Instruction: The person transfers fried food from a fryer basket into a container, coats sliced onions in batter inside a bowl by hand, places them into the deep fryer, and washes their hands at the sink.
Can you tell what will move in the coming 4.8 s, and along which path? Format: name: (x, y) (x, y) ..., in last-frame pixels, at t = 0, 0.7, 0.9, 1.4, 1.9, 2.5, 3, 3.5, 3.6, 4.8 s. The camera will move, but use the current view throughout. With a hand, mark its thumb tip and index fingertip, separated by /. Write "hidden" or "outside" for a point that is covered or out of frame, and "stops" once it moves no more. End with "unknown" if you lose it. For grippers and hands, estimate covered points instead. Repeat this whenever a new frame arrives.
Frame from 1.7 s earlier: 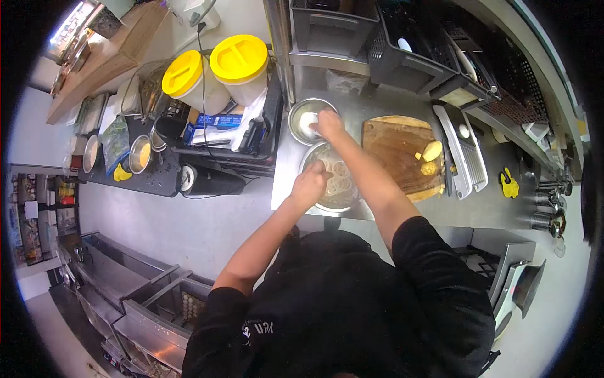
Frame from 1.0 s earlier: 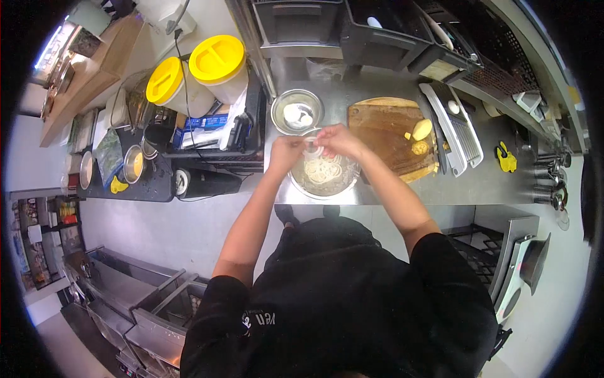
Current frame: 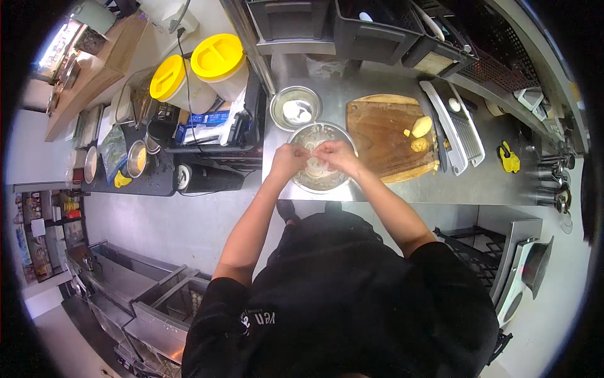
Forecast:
steel mixing bowl of onion rings: (321, 159) (321, 159) (321, 159) (321, 159) (321, 159) (321, 159) (321, 159) (320, 158) (320, 158) (228, 200)
white onion slice: hidden hidden hidden hidden (318, 120) (298, 128) (316, 148) hidden hidden hidden
left hand: (307, 157)/(307, 155) (309, 160)/(308, 158) (304, 163)/(305, 160) (312, 157)/(312, 155) (307, 158)/(307, 157) (290, 133)/(289, 129) (311, 152)/(311, 149) (300, 167)/(288, 160) (299, 171)/(290, 165) (199, 206)/(204, 197)
right hand: (315, 154)/(317, 156) (314, 157)/(315, 155) (314, 162)/(313, 157) (330, 168)/(332, 166) (323, 121)/(323, 123) (306, 123)/(306, 122) (317, 153)/(318, 150) (332, 153)/(330, 150) (331, 154)/(331, 151) (208, 207)/(211, 199)

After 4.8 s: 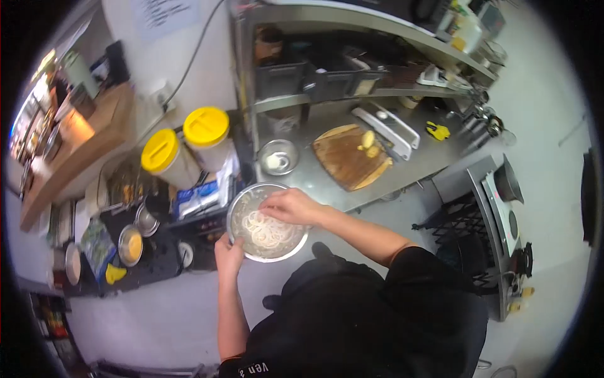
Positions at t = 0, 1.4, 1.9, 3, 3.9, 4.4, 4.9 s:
steel mixing bowl of onion rings: (268, 223) (402, 138) (393, 146) (346, 202) (102, 317) (89, 293) (86, 292)
metal spoon: hidden hidden hidden (419, 83) (79, 280) (70, 265) (76, 271)
left hand: (241, 240)/(241, 233) (386, 146)/(382, 148) (379, 148)/(376, 150) (315, 222)/(311, 221) (107, 333)/(109, 332) (89, 304)/(91, 303) (85, 302)/(87, 302)
right hand: (268, 215)/(266, 211) (414, 69)/(413, 69) (406, 67)/(405, 69) (413, 103)/(408, 99) (81, 270)/(79, 269) (72, 258)/(70, 258) (76, 263)/(78, 264)

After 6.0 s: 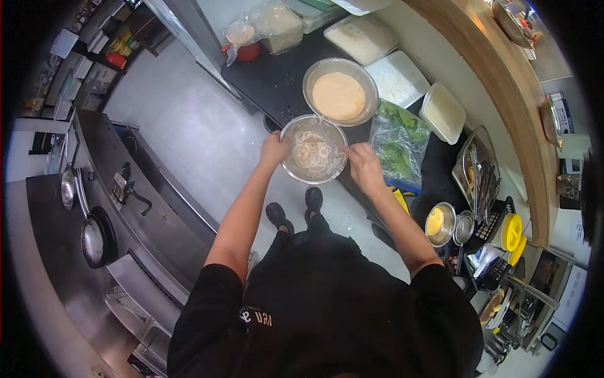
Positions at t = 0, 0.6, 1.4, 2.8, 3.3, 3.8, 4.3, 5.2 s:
steel mixing bowl of onion rings: (313, 149) (308, 142) stops
metal spoon: (327, 146) (349, 91) (323, 131) (331, 105) (309, 122) (312, 125) (334, 107) (322, 146)
left hand: (287, 137)/(282, 137) (280, 132)/(274, 136) stops
right hand: (353, 160)/(344, 149) (363, 99)/(361, 94) (349, 135)/(346, 131) (352, 109)/(351, 106) (334, 127)/(329, 122) (340, 132)/(336, 128) (356, 105)/(354, 106) (341, 150)/(339, 146)

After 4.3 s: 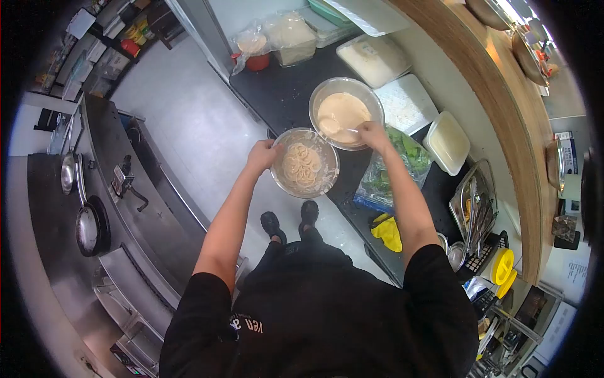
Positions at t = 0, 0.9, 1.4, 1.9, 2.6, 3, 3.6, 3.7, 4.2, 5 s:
steel mixing bowl of onion rings: (304, 163) (306, 163) (305, 164) (307, 164) (264, 211) (246, 299) (259, 357) (258, 356) (293, 375) outside
metal spoon: (338, 129) (321, 170) (345, 129) (347, 133) (349, 140) (349, 140) hidden hidden hidden hidden
left hand: (280, 146)/(278, 148) (281, 146)/(280, 149) (281, 148)/(280, 150) (281, 151)/(281, 150) (234, 222)/(233, 218) (239, 331)/(239, 327) (272, 377)/(273, 374) (272, 376)/(273, 373) outside outside
right hand: (360, 129)/(358, 129) (338, 176)/(337, 173) (365, 132)/(367, 131) (337, 155)/(337, 153) (268, 216)/(256, 213) (243, 330)/(239, 331) outside outside outside outside

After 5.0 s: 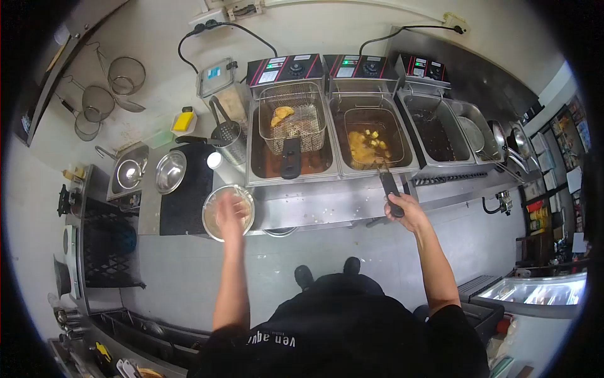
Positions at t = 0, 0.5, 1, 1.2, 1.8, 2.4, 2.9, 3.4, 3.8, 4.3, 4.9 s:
fryer basket with fried wedges: (293, 117) (289, 102) (265, 81) (270, 77) (295, 88) (288, 98) (284, 91) (318, 68) (420, 80) (438, 111) (444, 112)
left hand: (227, 197)/(234, 196) (305, 153)/(312, 151) (294, 133)/(302, 131) (298, 127)/(305, 126) (319, 129)/(326, 131) (304, 137)/(312, 140) (300, 125)/(310, 127) (360, 101)/(364, 107) (481, 119)/(481, 124) (487, 125)/(487, 129) (493, 119)/(493, 120)
right hand: (392, 194)/(388, 200) (396, 198)/(393, 205) (400, 201)/(397, 206) (402, 197)/(400, 203) (404, 184)/(401, 190) (402, 187)/(398, 192) (402, 187)/(400, 193) (410, 186)/(407, 191) (401, 190)/(396, 195) (414, 197)/(409, 195) (425, 191)/(418, 182)

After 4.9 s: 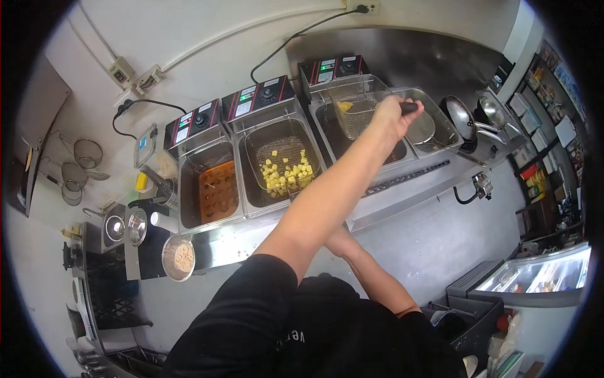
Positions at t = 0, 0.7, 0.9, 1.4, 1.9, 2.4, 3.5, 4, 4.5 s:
steel mixing bowl of onion rings: (178, 258) (178, 258) (178, 258) (178, 258) (178, 258) (178, 258) (189, 270) (275, 261) (300, 242)
fryer basket with diced potatoes: (284, 164) (283, 157) (287, 165) (286, 169) (280, 168) (280, 156) (201, 191) (216, 189) (217, 189)
left hand: (403, 103)/(405, 104) (391, 133)/(392, 144) (300, 89)/(291, 90) (276, 96)/(263, 94) (270, 96)/(275, 92) (204, 230)/(204, 228) (184, 288)/(183, 281) (253, 273)/(254, 266) (280, 253)/(280, 246)
right hand: (302, 226)/(303, 214) (312, 217)/(310, 215) (315, 219)/(314, 220) (314, 226)/(315, 224) (306, 234)/(306, 231) (291, 218)/(291, 219) (181, 247)/(183, 250) (191, 240)/(193, 247) (312, 239)/(309, 234)

